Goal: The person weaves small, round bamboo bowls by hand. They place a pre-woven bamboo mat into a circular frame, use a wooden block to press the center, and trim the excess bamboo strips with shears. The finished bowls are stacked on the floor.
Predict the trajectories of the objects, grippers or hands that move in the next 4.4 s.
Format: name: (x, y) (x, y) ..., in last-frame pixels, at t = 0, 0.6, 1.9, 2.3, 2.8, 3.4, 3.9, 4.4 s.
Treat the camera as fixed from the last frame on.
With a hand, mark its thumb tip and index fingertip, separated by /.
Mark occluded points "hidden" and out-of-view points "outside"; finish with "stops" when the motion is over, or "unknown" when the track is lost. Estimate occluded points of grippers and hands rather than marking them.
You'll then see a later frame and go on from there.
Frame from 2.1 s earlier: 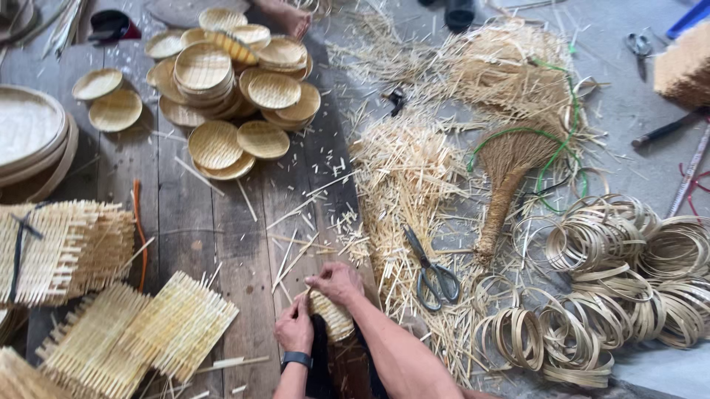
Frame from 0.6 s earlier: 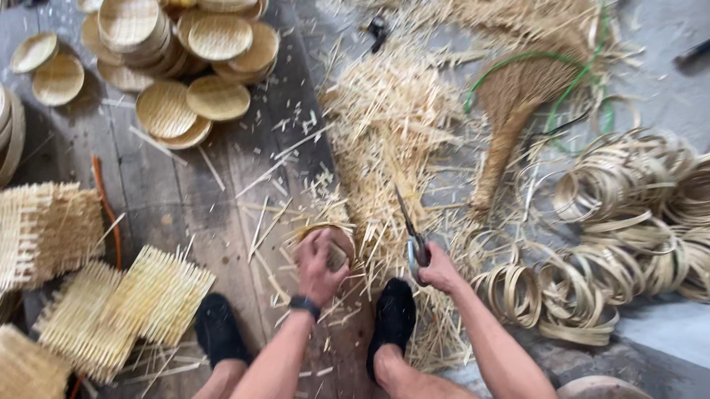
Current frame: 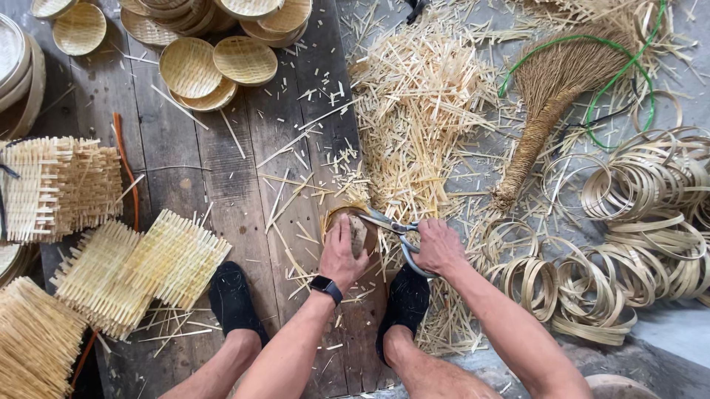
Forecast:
left hand: (363, 250)/(341, 211) (345, 254)/(355, 215) (360, 257)/(352, 221) (353, 255)/(343, 219) (349, 257)/(350, 226) (361, 252)/(349, 222) (352, 257)/(360, 231) (354, 261)/(366, 240)
right hand: (410, 248)/(426, 231) (434, 231)/(441, 234) (427, 232)/(434, 232) (424, 237)/(432, 233) (423, 238)/(432, 238) (405, 241)/(421, 231) (406, 240)/(418, 226) (408, 237)/(424, 232)

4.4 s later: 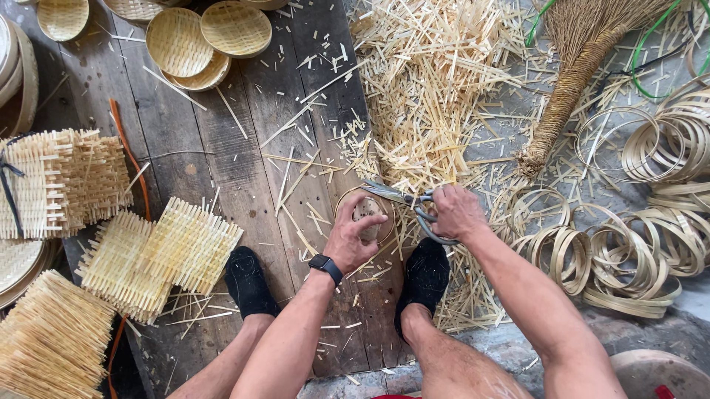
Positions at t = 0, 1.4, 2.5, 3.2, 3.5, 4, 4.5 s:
large metal shears: (412, 202) (459, 163) stops
round wooden press block with handle: (365, 216) (374, 217) (364, 204) (387, 218) (397, 225) (392, 220) (359, 212)
small round woven bamboo bowl: (365, 215) (375, 209) (364, 206) (379, 213) (354, 221) outside outside
left hand: (372, 241)/(384, 220) (363, 192)/(362, 187) (344, 212)/(352, 213) (365, 205)/(368, 195) (339, 186)/(342, 206) (342, 183)/(349, 196) (270, 211)/(268, 197)
right hand: (428, 214)/(445, 207) (397, 208)/(398, 202) (391, 213)/(392, 222) (376, 225)/(393, 202) (398, 222)/(395, 204) (398, 218)/(392, 199) (377, 212)/(372, 201)

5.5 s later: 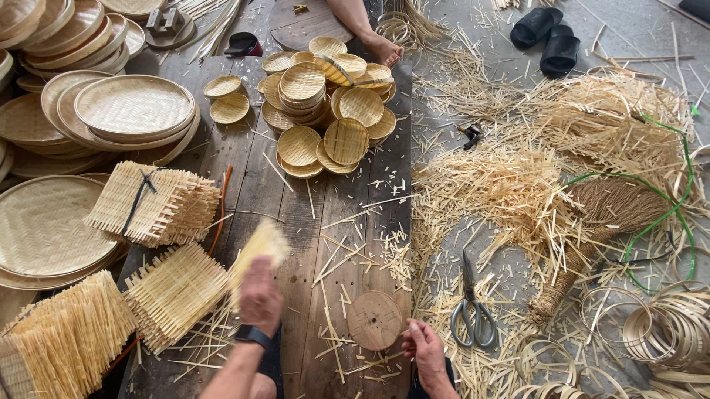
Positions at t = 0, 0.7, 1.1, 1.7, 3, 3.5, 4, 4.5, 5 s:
square woven bamboo mat: (257, 260) (375, 329) (376, 329) (371, 315) (393, 330) stops
thin bamboo ring frame: hidden hidden hidden hidden (485, 348) (445, 357) (426, 353) (421, 331) (431, 364)
left hand: (264, 280)/(269, 258) (349, 326)/(343, 322) (351, 326)/(342, 316) (348, 314)/(334, 301) (425, 304)/(440, 316) (416, 302)/(429, 313) (426, 310)/(438, 322) (395, 313)/(404, 290) (399, 309)/(404, 323)
right hand: (415, 326)/(408, 323) (404, 332)/(408, 327) (404, 332)/(408, 325) (449, 321)/(459, 316) (556, 335)/(526, 341) (470, 336)/(477, 358) (446, 328)/(454, 352) (444, 352)/(437, 365) (473, 304)/(464, 346)

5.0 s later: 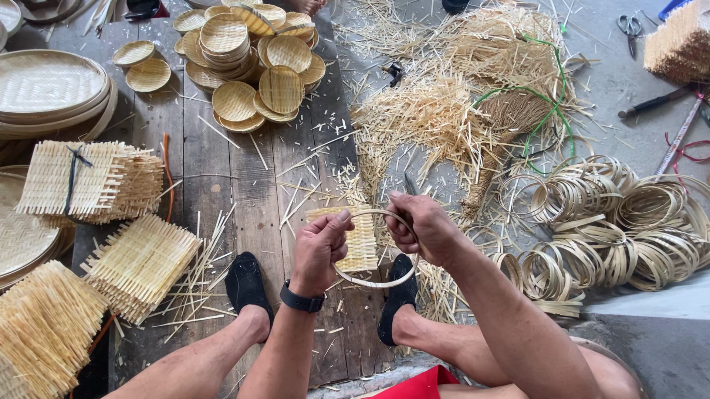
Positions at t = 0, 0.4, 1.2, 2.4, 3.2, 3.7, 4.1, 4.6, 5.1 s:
thin bamboo ring frame: (374, 248) (361, 227) (366, 257) (338, 223) (344, 250) (335, 249) (343, 256) stops
left hand: (341, 215)/(347, 227) (310, 208)/(321, 219) (335, 213)/(336, 226) (285, 200)/(308, 206) (318, 214)/(309, 228) (305, 221)/(311, 233) (320, 231)/(319, 245) (314, 240)/(309, 240) (315, 251)/(312, 249)
right hand: (396, 193)/(395, 223) (390, 196)/(387, 210) (356, 220)/(357, 216) (383, 198)/(367, 207) (363, 217)/(385, 242) (362, 230)/(356, 236) (356, 222)/(372, 236) (360, 240)/(361, 240) (363, 247)/(366, 244)

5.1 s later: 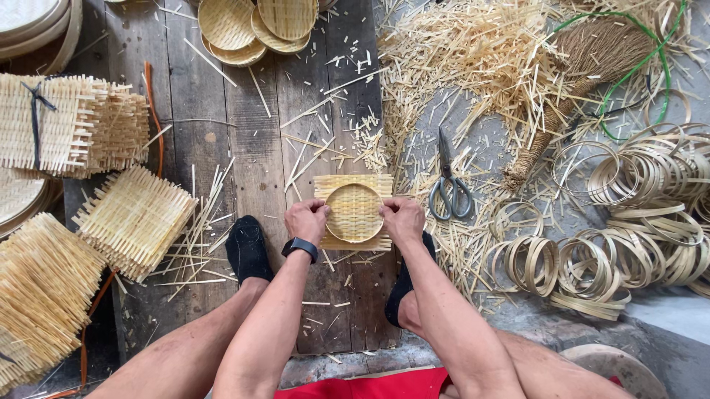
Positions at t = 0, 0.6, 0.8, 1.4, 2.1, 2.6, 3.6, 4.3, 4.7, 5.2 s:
large metal shears: (447, 176) (447, 176) (447, 176) (447, 176) (447, 176) (447, 176) (447, 176) (469, 177) (451, 187) (442, 200)
square woven bamboo mat: (354, 212) (353, 209) (355, 214) (358, 212) (379, 203) (374, 208) (378, 210) (358, 210) (365, 196) (359, 201)
left hand: (326, 207)/(322, 203) (326, 207)/(320, 202) (327, 211)/(321, 206) (334, 213)/(326, 205) (374, 175)/(372, 176) (369, 180)/(368, 181) (366, 188)/(354, 167) (364, 237)/(348, 210) (379, 223)/(374, 201) (373, 229)/(348, 192)
right hand: (382, 207)/(385, 202) (380, 206)/(385, 201) (381, 211)/(385, 206) (386, 203)/(393, 209) (363, 226)/(371, 237) (389, 192)/(394, 206) (402, 161)/(402, 165) (450, 212)/(468, 199) (428, 229)/(450, 212) (432, 237)/(440, 230)

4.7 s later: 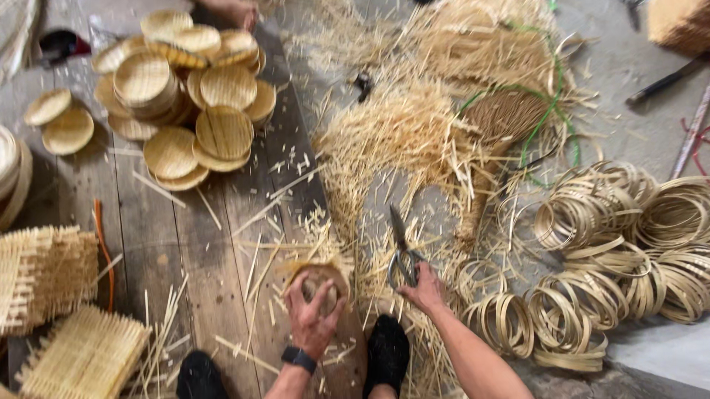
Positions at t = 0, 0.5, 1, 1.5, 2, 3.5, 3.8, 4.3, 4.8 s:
large metal shears: (404, 252) (413, 270) (388, 294) (389, 288) (387, 289) (379, 289) (382, 290) (380, 291) (370, 291)
round wooden press block with handle: (318, 289) (319, 294) (324, 293) (327, 293) (321, 293) (324, 299) (319, 298) (316, 300) (318, 305)
square woven bamboo mat: (318, 282) (318, 286) (323, 286) (327, 289) (320, 287) (322, 295) (319, 295) (316, 297) (318, 303)
left hand: (340, 304)/(329, 284) (338, 308)/(305, 279) (334, 308)/(310, 278) (331, 310)/(318, 277) (342, 305)/(322, 276) (331, 316)/(323, 285) (335, 316)/(323, 292) (336, 318)/(317, 288) (330, 321)/(324, 290)
right hand: (400, 290)/(418, 269) (404, 299)/(412, 289) (386, 304)/(406, 295) (399, 289)/(409, 287) (394, 290)/(404, 283) (384, 296)/(400, 284) (399, 289)/(406, 290) (398, 288)/(405, 289) (384, 290)/(394, 288)

